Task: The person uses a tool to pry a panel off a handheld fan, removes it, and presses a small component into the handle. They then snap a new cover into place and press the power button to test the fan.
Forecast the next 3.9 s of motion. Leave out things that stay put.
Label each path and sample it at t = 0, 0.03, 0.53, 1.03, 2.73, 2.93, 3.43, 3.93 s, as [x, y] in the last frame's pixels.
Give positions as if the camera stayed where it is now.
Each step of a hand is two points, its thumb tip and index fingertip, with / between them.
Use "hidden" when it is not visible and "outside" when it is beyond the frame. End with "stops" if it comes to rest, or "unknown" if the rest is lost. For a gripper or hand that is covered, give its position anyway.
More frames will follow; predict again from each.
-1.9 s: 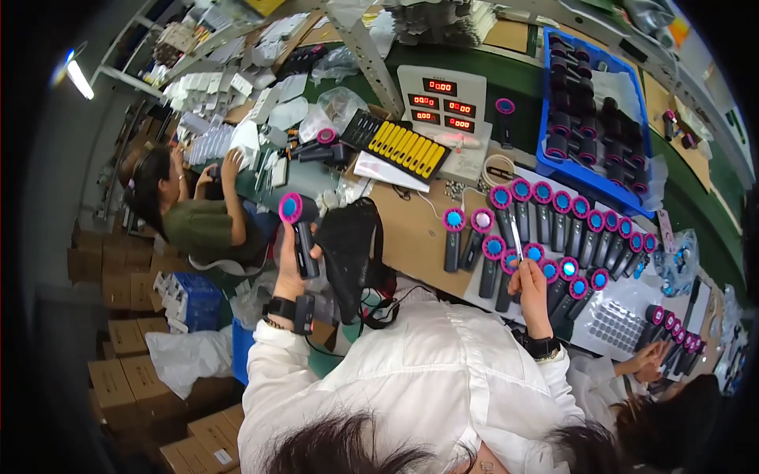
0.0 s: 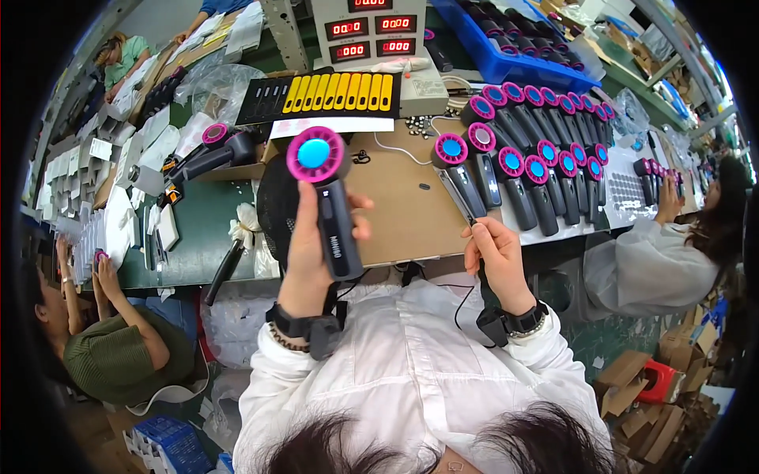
dark gray handheld fan with pink ring and blue center: [328, 198] [338, 199] [369, 181] [366, 171] [329, 166] [332, 168] [338, 176] [341, 182]
slim metal utility knife: [461, 205] [461, 207] [463, 200] [452, 207] [425, 230] stops
left hand: [285, 189]/[336, 195] [300, 185]/[351, 193] [342, 168]/[387, 179] [333, 158]/[377, 165] [288, 166]/[340, 146] [287, 169]/[342, 147] [291, 191]/[338, 145] [288, 216]/[339, 151]
right hand: [476, 225]/[463, 235] [477, 227]/[465, 238] [474, 218]/[459, 215] [458, 205]/[439, 207] [436, 234]/[430, 221] stops

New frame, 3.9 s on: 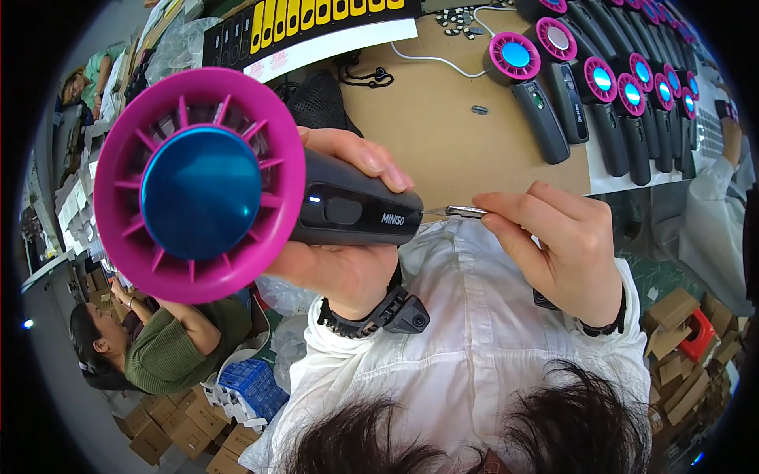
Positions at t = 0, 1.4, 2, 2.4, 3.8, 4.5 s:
dark gray handheld fan with pink ring and blue center: [306, 197] [300, 179] [285, 208] [289, 209] [309, 202] [320, 195]
left hand: [232, 307]/[290, 125] [210, 255]/[283, 110] [221, 313]/[244, 132] [221, 316]/[247, 133] [226, 297]/[288, 122] [234, 288]/[290, 112]

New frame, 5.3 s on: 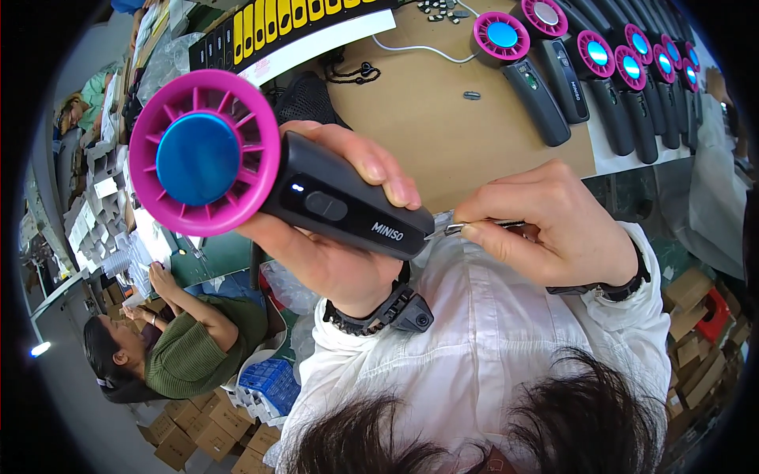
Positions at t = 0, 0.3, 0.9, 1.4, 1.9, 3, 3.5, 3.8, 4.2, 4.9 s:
dark gray handheld fan with pink ring and blue center: [301, 187] [300, 184] [280, 196] [279, 208] [283, 231] [284, 336] [276, 325] [271, 318] [276, 318] [277, 303]
slim metal utility knife: [491, 225] [498, 221] [482, 238] [485, 236] [482, 234] [439, 250] [431, 241] [422, 240] [417, 243] [420, 249]
left hand: [229, 233]/[320, 110] [221, 227]/[304, 117] [214, 244]/[277, 124] [213, 262]/[268, 141] [224, 312]/[259, 156] [291, 417]/[211, 305] unknown
right hand: [489, 231]/[479, 221] [496, 230]/[489, 221] [488, 239]/[481, 227] [486, 236]/[479, 223] [482, 234]/[477, 222] [499, 281]/[477, 238] [484, 261]/[470, 229] [466, 257]/[466, 239] [447, 259]/[465, 243] [443, 261]/[470, 241]

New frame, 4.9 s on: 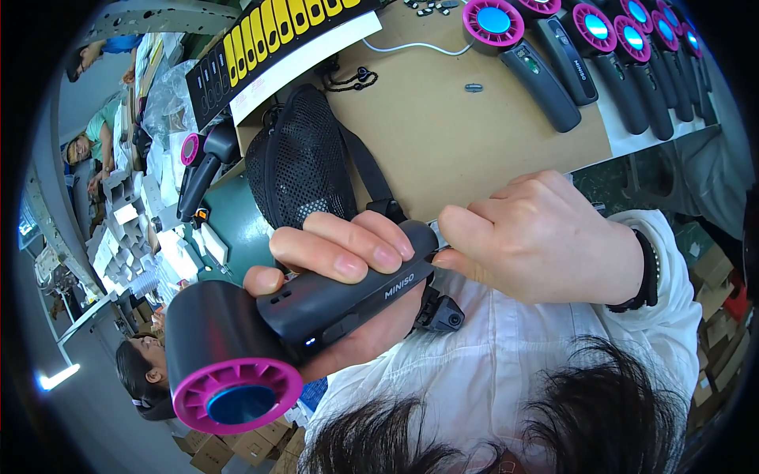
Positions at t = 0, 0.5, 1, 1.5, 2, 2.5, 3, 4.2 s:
dark gray handheld fan with pink ring and blue center: [296, 318] [297, 311] [294, 308] [290, 303] [291, 296] [284, 286] [285, 200] [338, 191]
slim metal utility knife: [440, 249] [443, 248] [443, 247] [445, 252] [446, 257] [448, 262] [484, 230] [516, 158]
left hand: [298, 394]/[243, 279] [297, 391]/[243, 276] [288, 380]/[245, 265] [283, 378]/[248, 258] [274, 370]/[250, 241] [260, 350]/[247, 232] [236, 236]/[269, 163] [277, 211]/[366, 152]
right hand: [465, 260]/[490, 238] [465, 260]/[490, 236] [468, 259]/[491, 238] [463, 262]/[490, 243] [461, 260]/[487, 240] [461, 270]/[489, 246] [505, 253]/[489, 232] [506, 151]/[463, 143]

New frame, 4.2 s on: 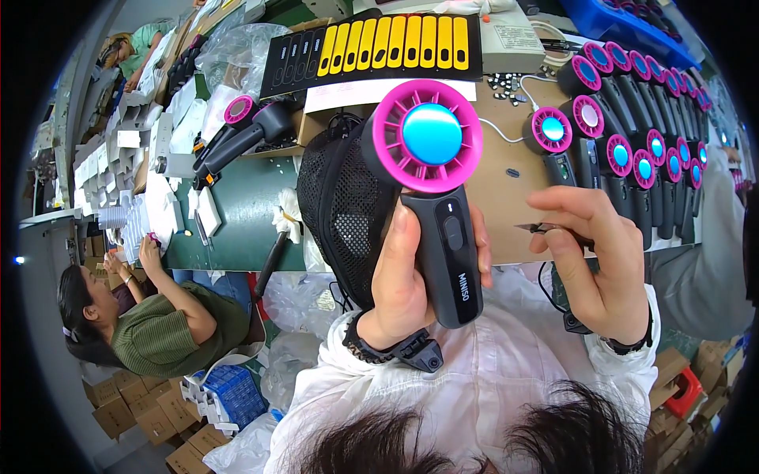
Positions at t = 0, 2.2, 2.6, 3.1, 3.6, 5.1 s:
dark gray handheld fan with pink ring and blue center: [441, 213] hidden [443, 218] [445, 221] [448, 224] [419, 181]
slim metal utility knife: [562, 233] [496, 211] [498, 211] [496, 216] [501, 212] [551, 284]
right hand: [556, 228]/[536, 215] [528, 223]/[538, 217] [530, 227]/[537, 219] [532, 230]/[535, 218] [529, 217]/[533, 208] [537, 279]/[521, 260]

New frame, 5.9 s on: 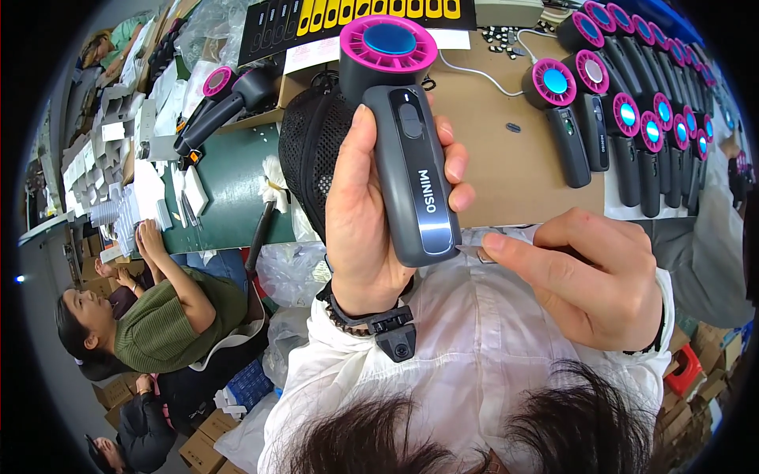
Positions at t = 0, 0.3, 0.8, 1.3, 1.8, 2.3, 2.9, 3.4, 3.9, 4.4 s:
dark gray handheld fan with pink ring and blue center: [406, 133] [412, 134] [404, 129] [428, 140] [416, 137] [410, 137] [389, 134] [397, 140] [399, 136] [395, 133]
slim metal utility knife: [489, 255] [489, 263] [478, 252] [522, 262] [518, 256] [518, 256] [513, 242] [502, 247] [523, 261] [508, 273]
left hand: [351, 112]/[426, 100] [357, 114]/[433, 102] [354, 108]/[423, 102] [377, 117]/[448, 119] [369, 115]/[434, 115] [361, 114]/[430, 108] [340, 120]/[405, 105] [347, 123]/[425, 102] [347, 125]/[431, 101] [334, 120]/[422, 94]
right hand: [540, 264]/[505, 244] [543, 272]/[506, 251] [535, 266]/[500, 241] [553, 281]/[515, 256] [539, 269]/[499, 243] [533, 264]/[497, 245] [546, 246]/[526, 231] [537, 249]/[512, 228] [531, 261]/[504, 239] [517, 279]/[496, 254]

